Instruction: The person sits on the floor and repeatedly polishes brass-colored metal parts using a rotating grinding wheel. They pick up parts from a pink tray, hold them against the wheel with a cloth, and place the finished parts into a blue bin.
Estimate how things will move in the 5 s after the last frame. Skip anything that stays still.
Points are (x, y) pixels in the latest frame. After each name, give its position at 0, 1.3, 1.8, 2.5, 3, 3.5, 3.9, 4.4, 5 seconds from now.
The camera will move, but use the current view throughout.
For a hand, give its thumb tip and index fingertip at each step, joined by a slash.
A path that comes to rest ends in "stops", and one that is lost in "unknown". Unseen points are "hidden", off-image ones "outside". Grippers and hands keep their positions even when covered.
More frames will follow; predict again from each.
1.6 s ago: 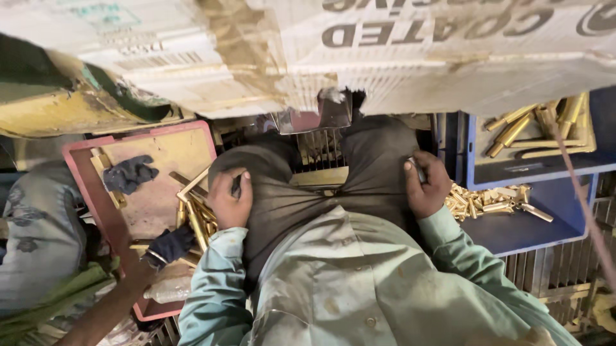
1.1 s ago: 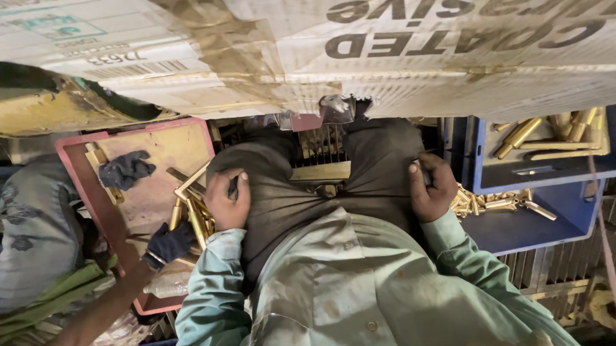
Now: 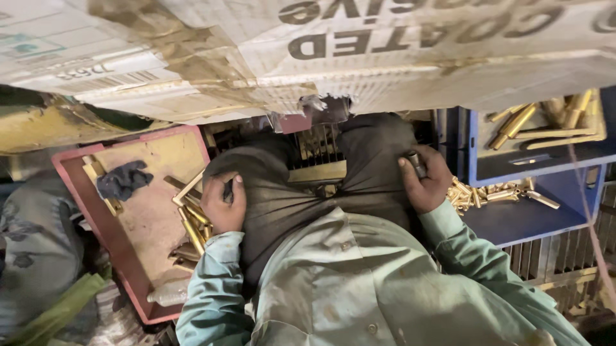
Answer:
L-shaped brass handle: hidden hidden hidden hidden (392, 281) (281, 242) (274, 243) (282, 234) (287, 151)
short steel holding tool: (417, 164) (502, 135) hidden hidden hidden (342, 239) (340, 238) (350, 221) (330, 141)
small dark gray cloth: (228, 191) (215, 184) (220, 182) (239, 223) (341, 263) (297, 265) (260, 266) (271, 211) (279, 170)
left hand: (237, 177)/(234, 174) (224, 177)/(206, 167) (225, 174)/(206, 164) (254, 229)/(241, 205) (351, 283)/(363, 251) (297, 249)/(292, 234) (269, 254)/(267, 237) (276, 247)/(272, 226) (273, 151)/(281, 147)
right hand: (403, 160)/(414, 147) (485, 130)/(493, 138) (499, 91)/(525, 78) outside (440, 291)/(452, 278) (335, 251)/(333, 229) (329, 248)/(325, 228) (343, 235)/(339, 206) (323, 148)/(327, 142)

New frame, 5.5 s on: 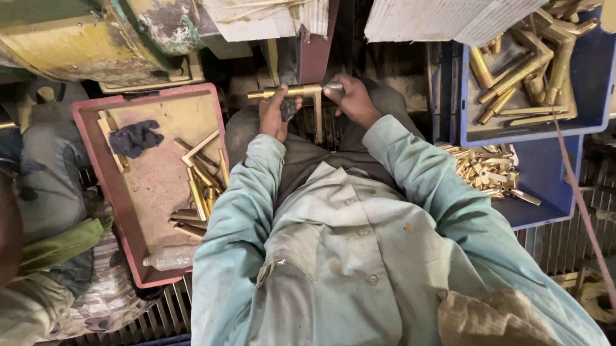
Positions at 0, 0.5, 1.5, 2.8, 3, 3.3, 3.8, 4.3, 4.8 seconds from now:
L-shaped brass handle: (295, 91) (291, 94) (302, 120) (291, 95) (291, 95) (291, 91) stops
short steel holding tool: (333, 87) (327, 88) (364, 122) (328, 87) (330, 86) (334, 85) stops
left hand: (284, 85)/(288, 90) (279, 88)/(281, 91) (287, 123)/(281, 109) (278, 90)/(279, 93) (278, 88)/(278, 91) (279, 91)/(274, 83) stops
right hand: (326, 91)/(329, 87) (320, 92)/(322, 89) (351, 129)/(362, 107) (320, 87)/(321, 86) (320, 87)/(324, 86) (327, 90)/(330, 81) stops

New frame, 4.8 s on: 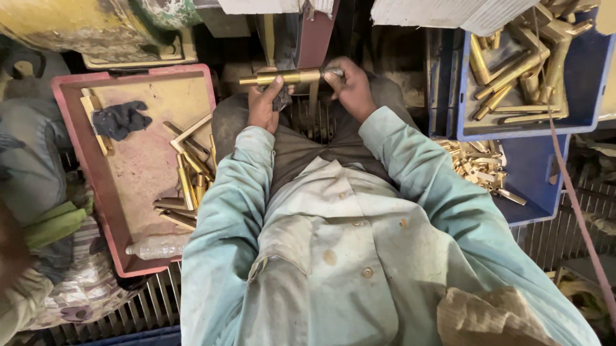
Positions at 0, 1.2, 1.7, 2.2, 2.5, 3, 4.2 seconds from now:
right hand: (326, 75)/(327, 72) (325, 72)/(325, 73) (327, 80)/(330, 67) (321, 65)/(323, 72) (322, 60)/(322, 66) (323, 65)/(321, 66) (316, 64)/(318, 70)

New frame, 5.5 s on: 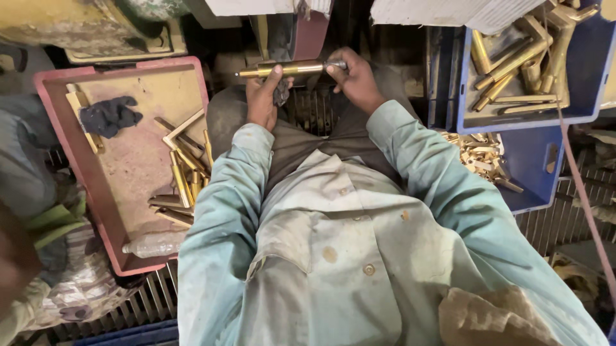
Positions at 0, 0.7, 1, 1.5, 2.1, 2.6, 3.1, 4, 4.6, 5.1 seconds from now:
L-shaped brass handle: (291, 69) (278, 72) (277, 73) (273, 73) (265, 92) (258, 94) (156, 184) hidden hidden hidden
L-shaped brass handle: (479, 53) (479, 53) (479, 53) (479, 53) (479, 53) (479, 53) (479, 53) (479, 53) (488, 6) outside
short steel holding tool: (336, 65) (323, 68) (320, 65) (309, 68) (328, 135) (334, 111) (315, 114) (470, 55) hidden hidden
small dark gray cloth: (281, 91) (268, 95) (268, 96) (264, 96) (244, 105) hidden hidden (206, 111) (209, 114) (279, 76)
left hand: (279, 65)/(278, 66) (263, 71)/(259, 62) (264, 71)/(260, 67) (256, 61)/(260, 69) (230, 60)/(240, 52) (239, 69)/(242, 59) (149, 163)/(137, 162) (219, 108)/(200, 88) (225, 115)/(205, 92) (289, 82)/(283, 59)
right hand: (328, 67)/(330, 63) (319, 70)/(318, 61) (317, 64)/(319, 63) (313, 54)/(316, 63) (338, 137)/(321, 127) (335, 118)/(335, 117) (316, 122)/(313, 122) (456, 49)/(458, 55) (447, 47)/(458, 41) (529, 73)/(516, 66)

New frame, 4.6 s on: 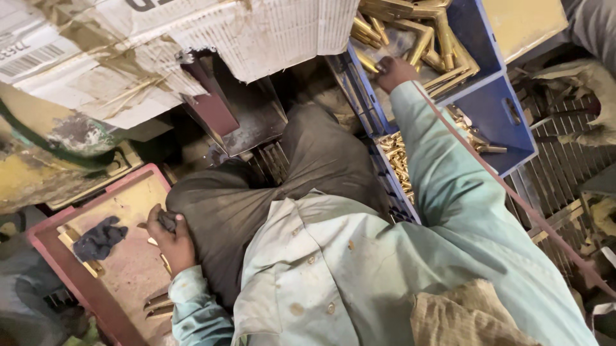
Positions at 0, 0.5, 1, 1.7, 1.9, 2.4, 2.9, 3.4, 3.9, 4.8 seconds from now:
L-shaped brass handle: (366, 61) (405, 81) (277, 190) (252, 191) (248, 195) (224, 190) (215, 200) (217, 149) (227, 136) (226, 134)
short steel holding tool: hidden hidden (302, 173) (291, 174) (290, 176) (280, 172) (285, 165) (268, 119) (272, 110) (270, 110)
small dark gray cloth: (167, 222) (201, 188) (270, 166) (241, 167) (231, 166) (206, 161) (197, 168) (224, 160) (236, 147) (233, 146)
left hand: (181, 217)/(157, 206) (211, 191)/(201, 171) (279, 191)/(277, 168) (236, 185)/(233, 174) (235, 190)/(229, 178) (218, 181)/(218, 171) (222, 189)/(216, 173) (212, 139)/(219, 136) (223, 129)/(227, 131) (220, 127)/(225, 129)
right hand: (370, 76)/(379, 66) (424, 109)/(416, 99) (297, 199)/(289, 187) (292, 186)/(275, 161) (291, 185)/(275, 161) (274, 182)/(252, 156) (280, 178)/(265, 153) (262, 126)/(264, 121) (266, 115)/(268, 111) (260, 114)/(262, 112)

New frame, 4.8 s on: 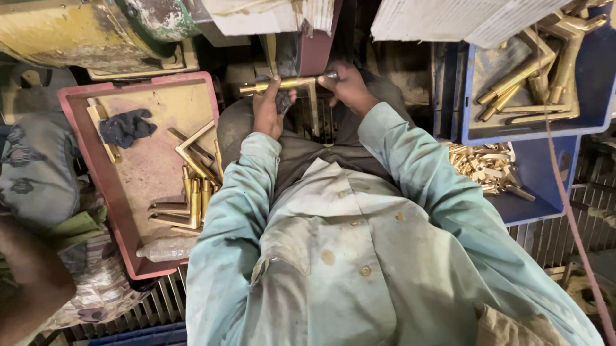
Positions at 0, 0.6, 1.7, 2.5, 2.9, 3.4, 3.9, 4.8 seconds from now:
short steel holding tool: (329, 77) (352, 97) (330, 73) (329, 74) (331, 72) (327, 73) (328, 69) (321, 71)
small dark gray cloth: (282, 101) (280, 113) (278, 100) (281, 101) (278, 100) stops
left hand: (277, 77)/(279, 81) (277, 93)/(275, 81) (276, 79)/(273, 73) (277, 74)/(276, 76) (275, 81)/(271, 71) (274, 77)/(272, 76) (272, 77)/(268, 70) (271, 70)/(265, 72)
right hand: (319, 78)/(319, 76) (345, 107)/(353, 91) (324, 78)/(328, 72) (322, 74)/(321, 73) (325, 78)/(329, 71) (322, 71)/(324, 71) (323, 75)/(325, 68) (318, 66)/(321, 71)

